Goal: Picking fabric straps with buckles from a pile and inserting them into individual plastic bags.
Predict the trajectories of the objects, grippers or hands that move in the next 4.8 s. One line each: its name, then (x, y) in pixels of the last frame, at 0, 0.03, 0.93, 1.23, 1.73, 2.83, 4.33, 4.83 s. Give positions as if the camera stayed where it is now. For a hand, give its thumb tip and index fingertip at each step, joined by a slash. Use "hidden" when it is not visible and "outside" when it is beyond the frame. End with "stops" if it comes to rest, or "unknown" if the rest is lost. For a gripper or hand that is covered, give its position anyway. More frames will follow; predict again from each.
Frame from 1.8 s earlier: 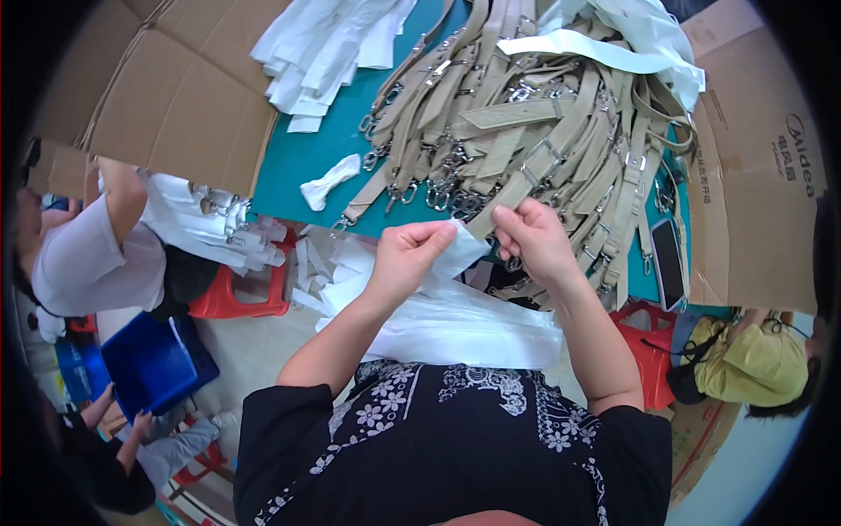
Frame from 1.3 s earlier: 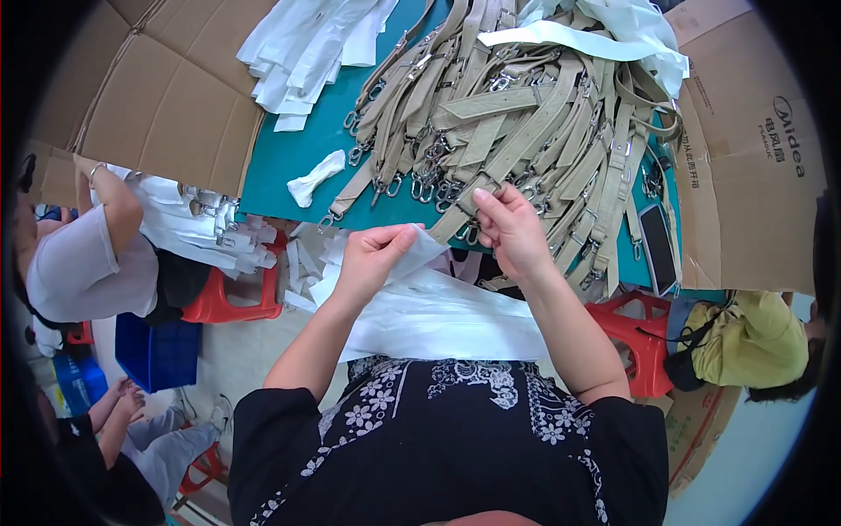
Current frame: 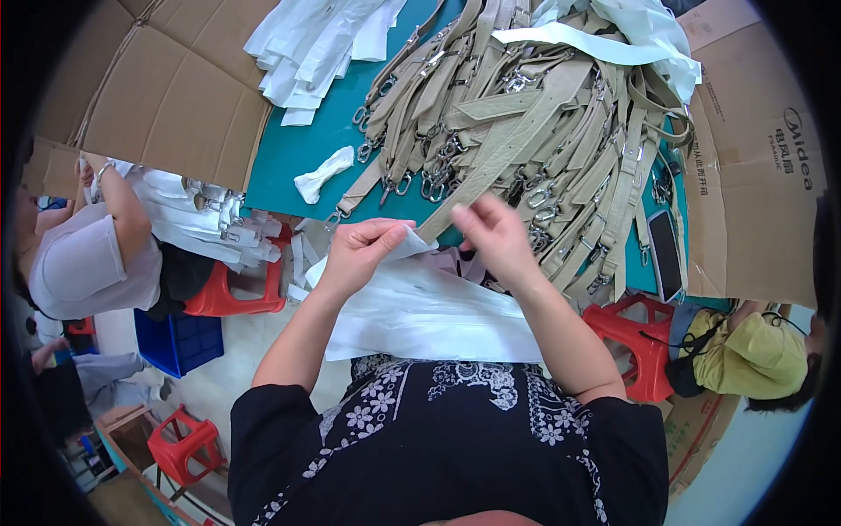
beige strap with metal buckle: (510, 147) (509, 146) (477, 146) (469, 153) (436, 151) (363, 250) (372, 178) hidden
long white plastic sleeve: (407, 246) (406, 245) (378, 257) (373, 252) (371, 234) (320, 271) (352, 211) (479, 348)
left hand: (405, 234)/(412, 226) (402, 232)/(409, 225) (372, 234)/(381, 231) (368, 229)/(379, 226) (363, 217)/(371, 211) (301, 249)/(316, 249) (303, 218)/(346, 182) (385, 322)/(378, 316)
right hand: (440, 229)/(440, 231) (447, 217)/(445, 219) (415, 213)/(411, 202) (455, 174)/(448, 184) (466, 163)/(461, 161) (456, 185)/(426, 207) (400, 160)/(409, 163) (656, 350)/(652, 345)

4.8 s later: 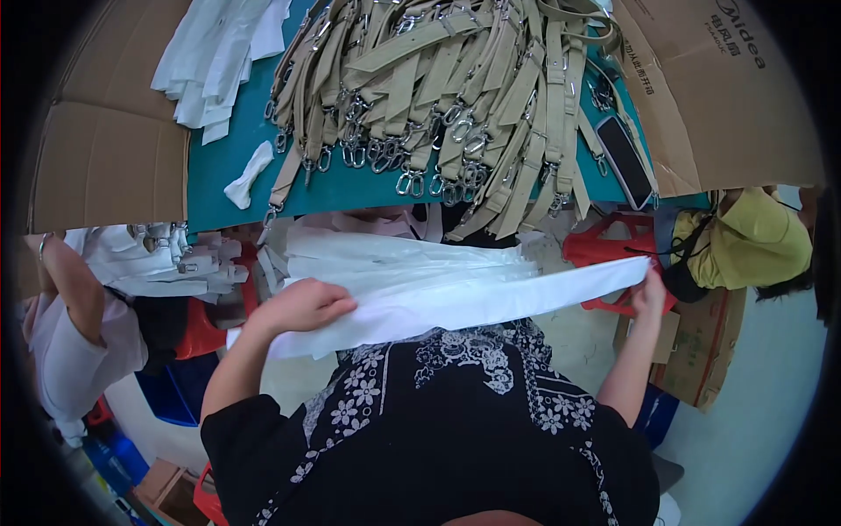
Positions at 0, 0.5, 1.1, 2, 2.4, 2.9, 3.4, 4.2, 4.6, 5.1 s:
long white plastic sleeve: (453, 305) (413, 304) stops
beige strap with metal buckle: (414, 41) (414, 41) (414, 41) (414, 41) (414, 41) (414, 41) (414, 41) (393, 128) (400, 142) (400, 163)
long white plastic sleeve: hidden hidden (274, 217) (273, 228) (277, 237) (238, 271) (366, 216) (327, 222) (345, 223) (357, 234)
left hand: (349, 306)/(342, 302) (414, 213)/(410, 201) (240, 204)/(235, 188) (244, 196)/(249, 169) (249, 205)/(254, 200) (143, 305)/(122, 258) (337, 233)/(337, 220) (324, 215)/(322, 201) (343, 218)/(337, 213) (359, 234)/(345, 231)
right hand: (643, 261)/(637, 257) (569, 241)/(568, 232) (438, 117)/(437, 108) (417, 62)/(406, 33) (354, 227)/(345, 183) (311, 254)/(310, 267) (369, 145)/(374, 146) (419, 119)/(415, 96) (427, 133)/(422, 110) (430, 151)/(424, 131)

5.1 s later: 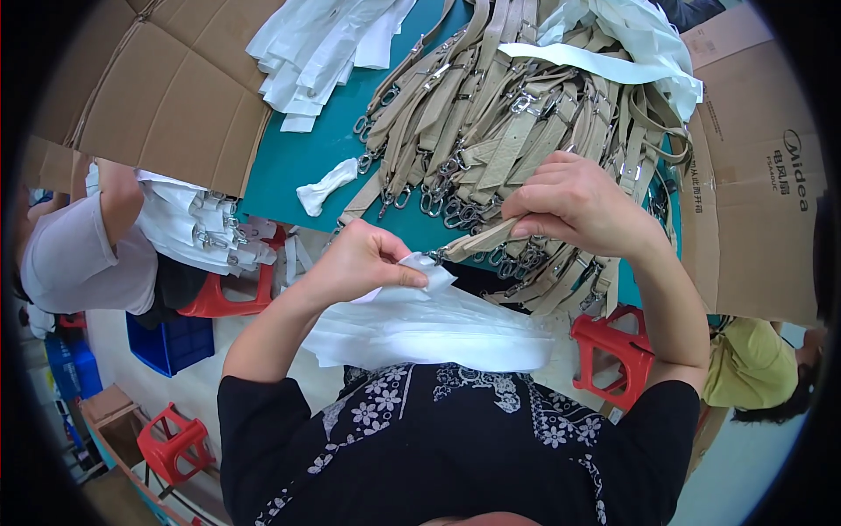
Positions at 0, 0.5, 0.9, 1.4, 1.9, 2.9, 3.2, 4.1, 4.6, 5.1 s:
beige strap with metal buckle: (489, 237) (480, 240) (477, 232) (472, 232) (433, 223) (541, 170) (381, 234) (518, 177) (390, 235) (419, 244)
long white plastic sleeve: (420, 279) (427, 271) (417, 266) (419, 258) (333, 291) (372, 268) (268, 265) (394, 256) (336, 253) (376, 248)
left hand: (423, 281)/(409, 272) (435, 266)/(438, 253) (420, 253)/(430, 241) (426, 240)/(434, 230) (339, 267)/(344, 267) (368, 254)/(376, 255) (244, 260)/(249, 261) (378, 232)/(388, 232) (327, 227)/(338, 226) (369, 227)/(379, 227)
right hand: (520, 237)/(520, 217) (496, 237)/(495, 220) (491, 224)/(485, 218) (479, 230)/(464, 205) (463, 235)/(459, 191) (411, 272)/(425, 259) (453, 222)/(462, 198) (396, 229)/(407, 213) (443, 209)/(469, 198) (450, 245)/(469, 224)

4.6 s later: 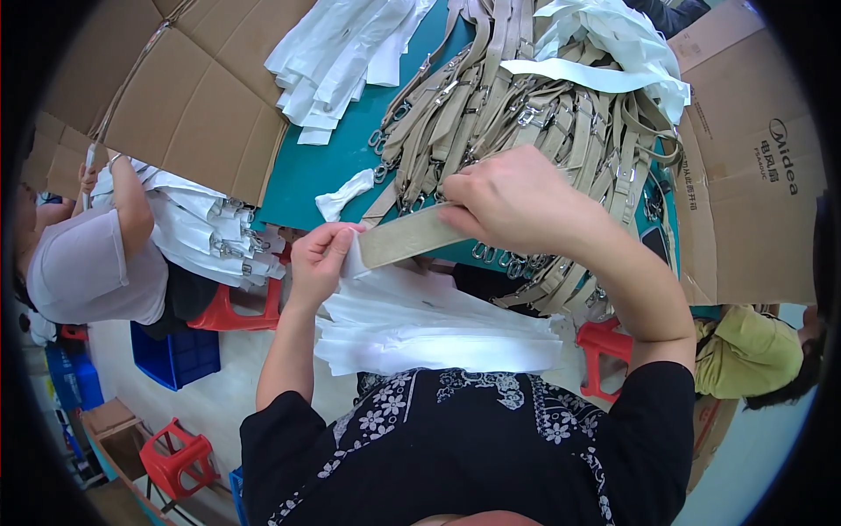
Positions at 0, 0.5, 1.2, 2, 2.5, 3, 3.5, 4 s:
beige strap with metal buckle: (414, 234) (439, 243) hidden hidden hidden hidden hidden hidden
long white plastic sleeve: (350, 263) (391, 258) (412, 268) (478, 225) (504, 352) (459, 355) stops
left hand: (348, 232)/(358, 232) (389, 231)/(397, 232) (406, 236)/(414, 234) (335, 312)/(325, 293) (378, 346)/(368, 336) (448, 284)/(453, 274) (440, 303)/(430, 293) (346, 207)/(333, 200)
right hand: (460, 210)/(484, 200) (467, 244)/(482, 226) (418, 249)/(408, 191) (626, 142)/(605, 143) (652, 355)/(650, 354) (497, 336)/(490, 330) (444, 289)/(442, 277) (451, 298)/(444, 284)

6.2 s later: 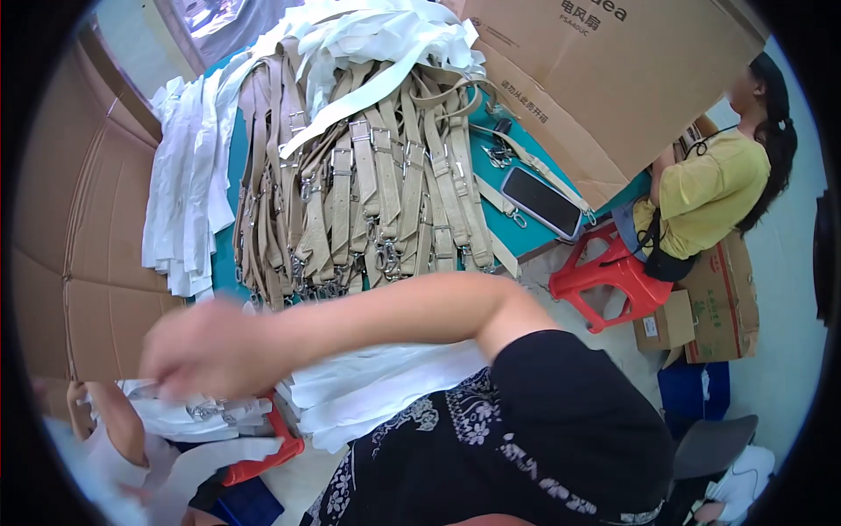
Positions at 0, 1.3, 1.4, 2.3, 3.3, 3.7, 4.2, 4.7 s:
beige strap with metal buckle: hidden (388, 243) (382, 246) (366, 245) (365, 229) (359, 233) (362, 237) (358, 224)
long white plastic sleeve: (197, 467) (352, 355) (348, 359) (345, 365) (324, 354) (323, 353) (322, 356) (307, 357)
right hand: (170, 407)/(161, 393) (380, 271)/(368, 272) (376, 267)/(364, 268) (357, 272)/(349, 274) (341, 300)/(340, 302) (330, 333)/(330, 327) (330, 321)/(329, 323) (322, 315)/(321, 314)

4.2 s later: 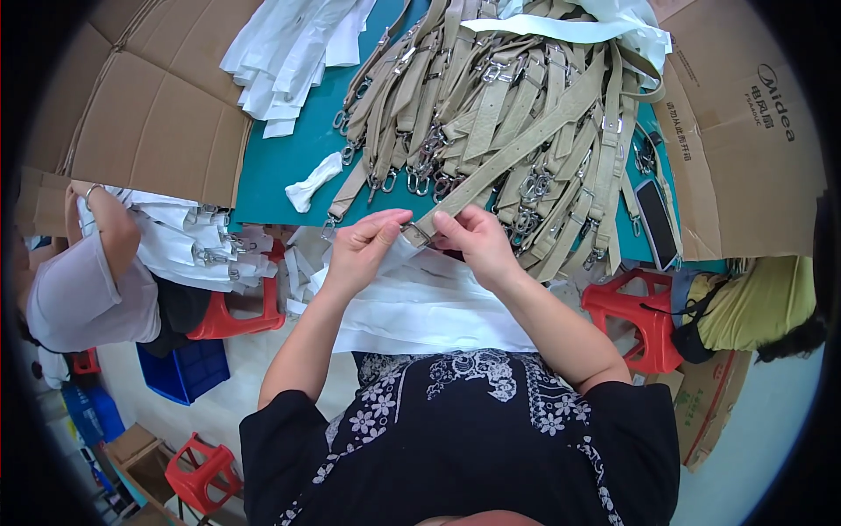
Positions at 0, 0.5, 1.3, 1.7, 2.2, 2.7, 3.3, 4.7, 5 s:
beige strap with metal buckle: (513, 151) (519, 136) (487, 179) (478, 201) (450, 217) (478, 195) (480, 172) (376, 210) (386, 218)
long white plastic sleeve: (397, 255) (381, 249) (364, 256) (356, 256) (337, 254) (370, 250) (346, 238) (353, 239) (358, 254)
left hand: (399, 227)/(408, 218) (385, 220)/(395, 214) (369, 221)/(372, 215) (362, 222)/(356, 228) (343, 221)/(333, 228) (361, 234)/(363, 226) (342, 211)/(342, 212) (340, 214)/(336, 213) (352, 224)/(348, 222)
right hand: (432, 221)/(422, 222) (426, 210)/(420, 209) (400, 215)/(399, 209) (401, 219)/(408, 209) (368, 224)/(370, 208) (392, 224)/(379, 222) (402, 219)/(394, 193) (378, 214)/(382, 197) (368, 235)/(374, 231)

